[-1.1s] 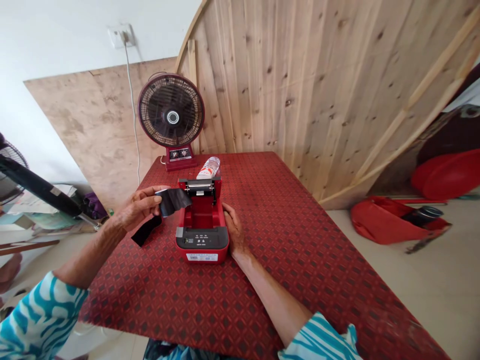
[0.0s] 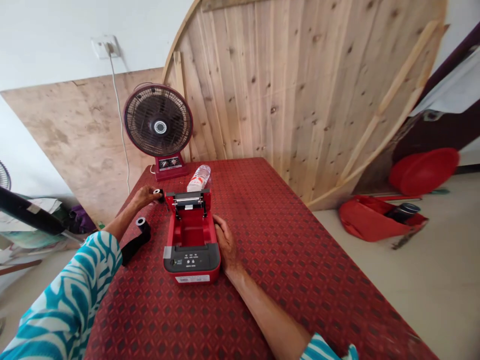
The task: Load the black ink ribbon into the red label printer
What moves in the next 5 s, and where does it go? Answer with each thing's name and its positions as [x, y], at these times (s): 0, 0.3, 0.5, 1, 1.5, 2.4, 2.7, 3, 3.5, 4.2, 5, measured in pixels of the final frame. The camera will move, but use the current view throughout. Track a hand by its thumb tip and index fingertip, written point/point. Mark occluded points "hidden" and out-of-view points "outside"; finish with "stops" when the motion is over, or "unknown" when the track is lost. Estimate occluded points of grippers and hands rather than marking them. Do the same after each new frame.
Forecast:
black ink ribbon roll: [143, 228] [143, 228] [143, 228] [144, 230] [185, 232] [193, 231] [194, 239] [192, 239] [193, 243] [193, 247] [191, 249]
left hand: [164, 197]/[159, 196] [164, 199]/[160, 192] [146, 210]/[146, 204] [145, 231]/[148, 218] [178, 236]/[183, 216] [196, 237]/[199, 234] [190, 246]/[192, 235] [187, 256]/[189, 245] [184, 260]/[190, 259] [181, 279]/[190, 273] [180, 281]/[189, 273]

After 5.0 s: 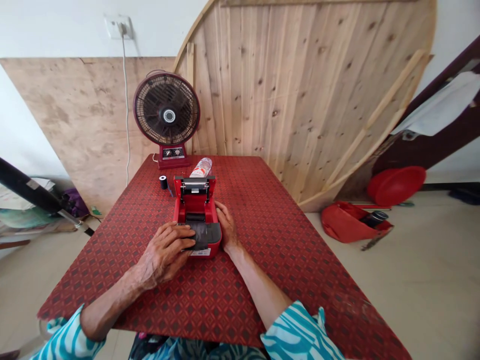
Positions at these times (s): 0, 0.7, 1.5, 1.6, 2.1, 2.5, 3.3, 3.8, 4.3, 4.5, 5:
black ink ribbon roll: [197, 226] [196, 228] [198, 237] [196, 232] stops
left hand: [186, 251]/[195, 245] [186, 254]/[196, 245] [184, 255]/[192, 243] [174, 238]/[177, 223] [179, 232]/[182, 211] [169, 228]/[177, 211] [175, 226]/[178, 210] stops
right hand: [217, 208]/[213, 201] [218, 210]/[213, 204] [223, 213]/[216, 220] [223, 215]/[216, 220] [223, 218]/[215, 222] [223, 220]/[216, 222] [221, 221]/[217, 213] stops

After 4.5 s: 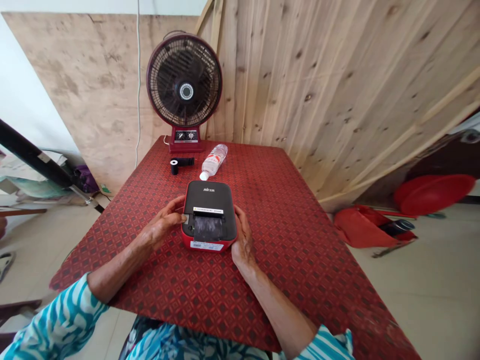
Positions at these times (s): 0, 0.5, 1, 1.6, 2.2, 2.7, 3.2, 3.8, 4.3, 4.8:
black ink ribbon roll: [175, 166] [175, 166] [175, 166] [175, 166] [175, 166] [175, 166] [175, 166] [175, 164] [175, 162] [153, 175]
black ink ribbon roll: [208, 226] [208, 226] [208, 226] [199, 217] [209, 204] [176, 186] [173, 181] stops
left hand: [186, 218]/[192, 196] [186, 217]/[191, 197] [186, 217]/[191, 197] [209, 204]/[212, 206] [208, 208]/[214, 200] [180, 182]/[177, 168] [177, 179]/[170, 171] [177, 167]/[174, 162] [178, 166]/[174, 165] [148, 165]/[152, 160]

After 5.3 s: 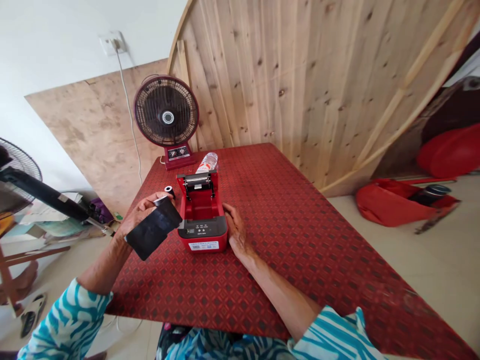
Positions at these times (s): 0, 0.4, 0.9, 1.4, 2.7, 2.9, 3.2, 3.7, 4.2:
black ink ribbon roll: [160, 220] [202, 210] [203, 210] [204, 215] [203, 217] [203, 216] [203, 218] [213, 229] [213, 227]
left hand: [159, 209]/[169, 199] [206, 213]/[208, 202] [206, 215]/[210, 209] [199, 224]/[202, 215] [202, 245]/[206, 239] [201, 248]/[206, 239] [202, 251]/[206, 239] [201, 252]/[205, 240] [191, 240]/[191, 218]
right hand: [226, 213]/[220, 205] [226, 213]/[219, 205] [227, 213]/[220, 205] [227, 213]/[220, 205] [228, 210]/[221, 204] [229, 211]/[223, 204] [225, 178]/[220, 169] [232, 213]/[225, 204] [233, 224]/[222, 212]

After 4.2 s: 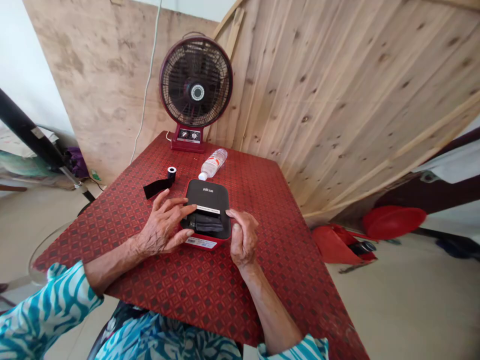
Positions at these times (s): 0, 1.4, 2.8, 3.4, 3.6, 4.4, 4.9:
black ink ribbon roll: [208, 224] [208, 224] [206, 207] [203, 200] [175, 176] [180, 154] [183, 160]
left hand: [190, 231]/[197, 210] [185, 215]/[186, 197] [204, 212]/[209, 210] [203, 205]/[210, 196] [179, 173]/[184, 159] [183, 154]/[179, 152] [189, 161]/[183, 161]
right hand: [236, 228]/[229, 213] [230, 222]/[227, 211] [228, 218]/[223, 207] stops

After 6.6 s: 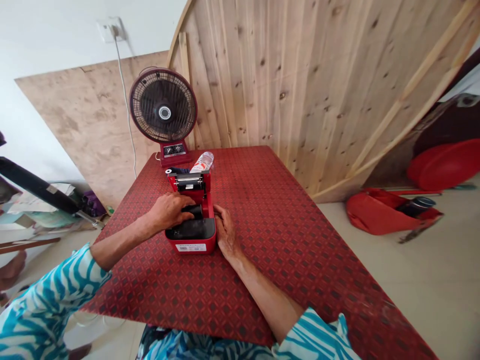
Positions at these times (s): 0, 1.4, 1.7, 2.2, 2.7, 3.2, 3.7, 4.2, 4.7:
black ink ribbon roll: [192, 211] [192, 220] [190, 221] [190, 221] [189, 221] [186, 222] [193, 231] [191, 223] [191, 223]
left hand: [191, 215]/[194, 206] [187, 231]/[192, 230] [186, 241]/[191, 240] [187, 245]/[192, 243] [186, 246]/[193, 242] [183, 247]/[192, 242] [184, 250]/[192, 242] [179, 241]/[180, 219] [168, 220]/[171, 208]

